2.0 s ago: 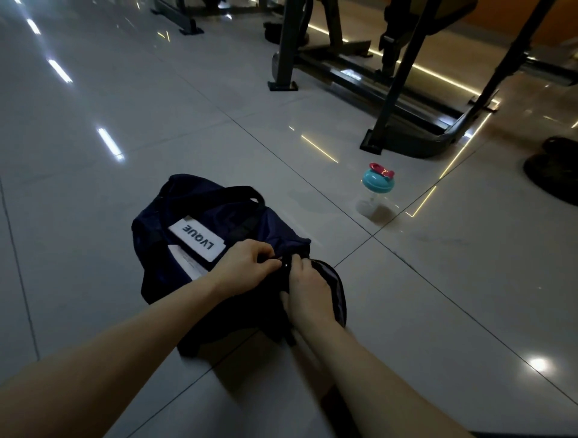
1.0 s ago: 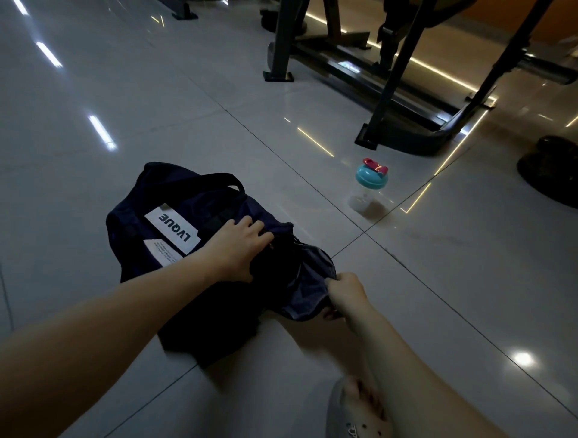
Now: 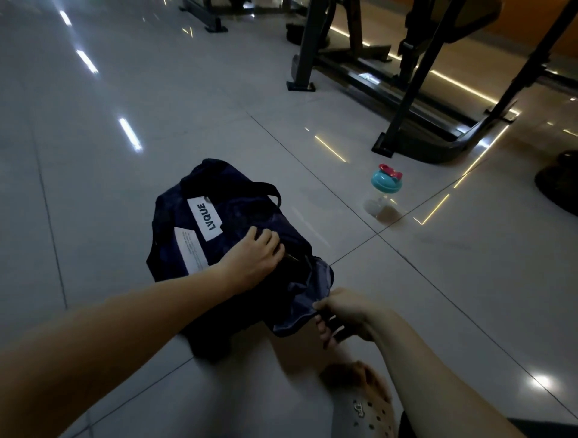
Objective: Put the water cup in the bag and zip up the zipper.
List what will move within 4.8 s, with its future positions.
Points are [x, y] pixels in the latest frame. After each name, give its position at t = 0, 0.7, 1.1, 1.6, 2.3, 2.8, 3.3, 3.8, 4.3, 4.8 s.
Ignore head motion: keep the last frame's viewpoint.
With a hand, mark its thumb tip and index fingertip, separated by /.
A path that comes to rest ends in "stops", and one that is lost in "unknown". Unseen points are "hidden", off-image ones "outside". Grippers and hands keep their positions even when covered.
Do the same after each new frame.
navy duffel bag with white labels: [230, 248] [232, 241] [237, 244] [239, 245] [254, 244] [259, 220] [254, 225] [252, 232] [255, 233] [257, 230]
clear shaker cup with teal and pink lid: [383, 190] [383, 190] [383, 190] [383, 190] [383, 190] [378, 187] [380, 199] [345, 257] [311, 263] [296, 260]
left hand: [268, 261]/[277, 241] [282, 256]/[290, 239] [257, 265]/[273, 219] [293, 271]/[310, 238] [306, 272]/[325, 239] [318, 240]/[336, 218] [316, 243]/[333, 217] [312, 247]/[313, 198] [278, 272]/[263, 264] [270, 245]/[261, 248]
right hand: [315, 305]/[319, 321] [319, 306]/[325, 323] [321, 303]/[327, 318] [288, 325]/[288, 340] [373, 229]/[379, 233] [369, 193]/[385, 166] [373, 200]/[391, 176] [342, 256]/[366, 219] [303, 278]/[329, 242] [288, 278]/[303, 239]

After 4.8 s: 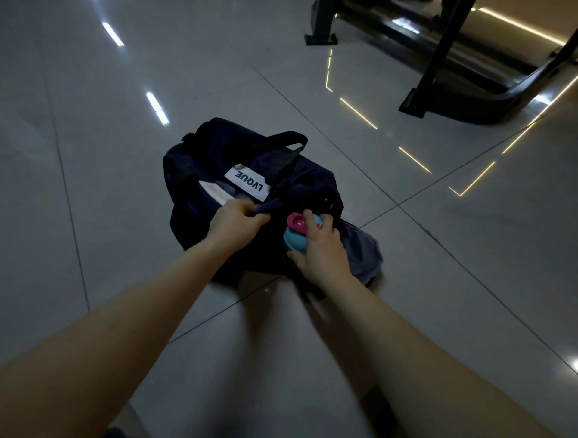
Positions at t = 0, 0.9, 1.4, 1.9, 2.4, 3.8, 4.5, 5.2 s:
left hand: [268, 217]/[259, 219] [277, 225]/[272, 226] [289, 226]/[279, 234] [285, 238]/[274, 245] [280, 233]/[273, 239] [283, 237]/[282, 226] [281, 253]/[270, 264] [273, 238]/[267, 247]
right hand: [289, 252]/[306, 210] [294, 246]/[313, 209] [294, 238]/[309, 210] [295, 235]/[304, 231] [286, 229]/[292, 230] [338, 186]/[337, 186] [343, 199]/[337, 190] [318, 195]/[338, 191]

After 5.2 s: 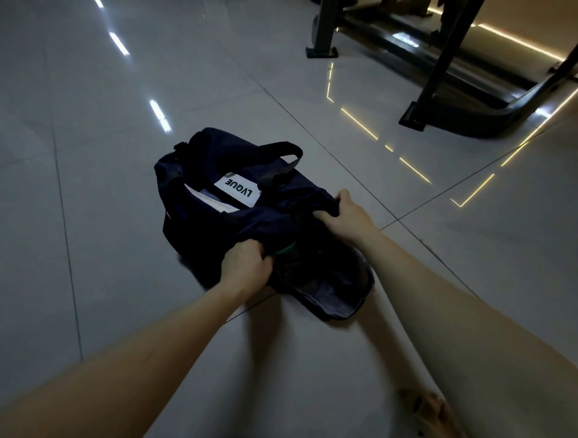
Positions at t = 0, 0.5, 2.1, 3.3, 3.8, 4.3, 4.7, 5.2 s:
navy duffel bag with white labels: [248, 215] [244, 236] [287, 255] [317, 254] [322, 257] stops
clear shaker cup with teal and pink lid: [285, 248] [218, 280] hidden hidden hidden hidden hidden hidden
left hand: [268, 255]/[262, 264] [200, 274]/[189, 274] [226, 271]/[206, 245] unknown
right hand: [315, 211]/[336, 207] [285, 281]/[293, 293] [370, 186]/[373, 192] [373, 176]/[368, 178] [377, 179]/[374, 180] [378, 181]/[371, 183] [371, 184]/[366, 186] [373, 186]/[369, 186]

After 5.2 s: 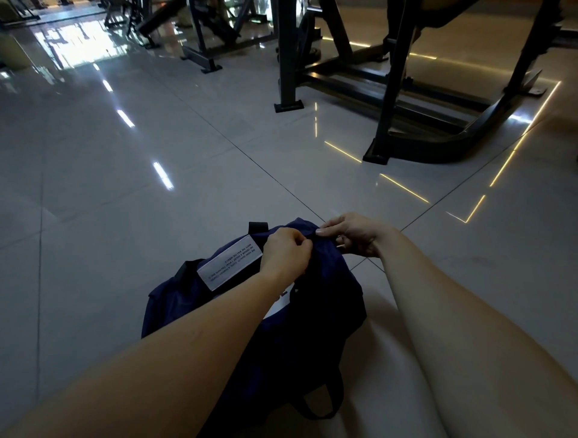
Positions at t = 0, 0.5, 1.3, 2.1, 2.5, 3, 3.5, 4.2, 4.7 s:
navy duffel bag with white labels: [275, 314] [268, 318] [241, 335] [269, 329] [265, 334] [284, 327] [277, 333] [291, 318] [293, 311]
left hand: [307, 238]/[311, 248] [278, 248]/[280, 249] [207, 276]/[208, 284] [193, 323]/[183, 335] [198, 317]/[197, 323] [178, 414]/[183, 418] [200, 352]/[201, 361] [210, 327]/[224, 327] [207, 321]/[221, 320]
right hand: [316, 235]/[315, 235] [325, 234]/[325, 230] [248, 265]/[241, 262] [309, 242]/[306, 241] [220, 324]/[213, 294] [240, 341]/[250, 342] [232, 338]/[247, 343] outside [251, 421]/[245, 425]

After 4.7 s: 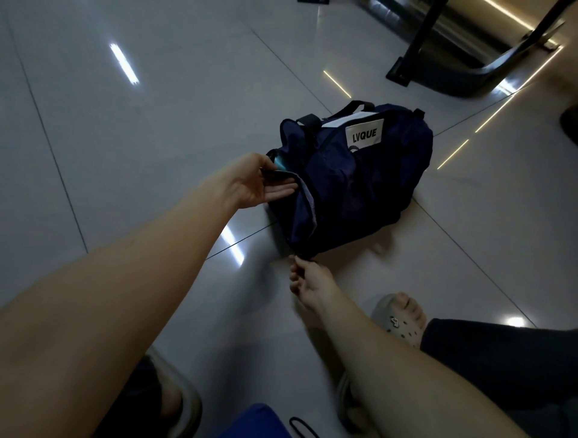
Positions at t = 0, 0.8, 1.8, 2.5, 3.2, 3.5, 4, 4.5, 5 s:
navy duffel bag with white labels: [349, 177] [352, 174] [349, 172] [350, 172] [346, 174] [345, 171] [341, 173] [330, 167] [330, 183]
left hand: [275, 174]/[288, 175] [277, 169]/[287, 170] [338, 196]/[339, 196] [342, 182]/[341, 188] [306, 145]/[303, 152] [305, 141]/[303, 151] [264, 167]/[262, 176] [222, 172]/[224, 169] [286, 165]/[263, 180]
right hand: [293, 261]/[289, 262] [323, 204]/[316, 215] [340, 195]/[346, 207] [340, 206]/[349, 198] [309, 166]/[328, 142] [315, 167]/[317, 155] [312, 160]/[321, 162] [278, 156]/[287, 159] [354, 118]/[356, 107]

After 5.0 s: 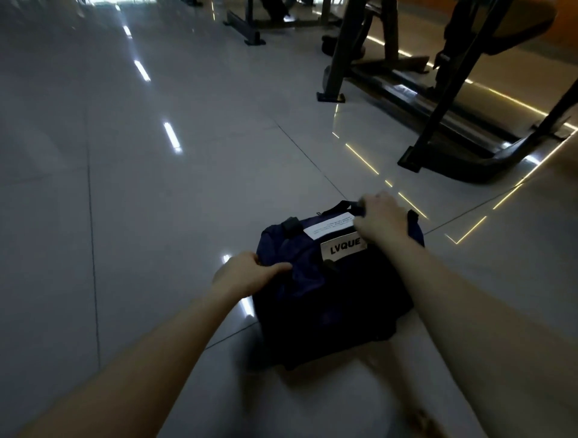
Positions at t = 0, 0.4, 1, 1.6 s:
navy duffel bag with white labels: [334, 280] [331, 275] [285, 238] [281, 239]
left hand: [290, 262]/[268, 274] [254, 239]/[250, 242] [206, 202]/[202, 205] [210, 205]/[201, 193]
right hand: [359, 218]/[361, 206] [380, 248]/[389, 253] [345, 204]/[350, 214] [346, 221]/[353, 219]

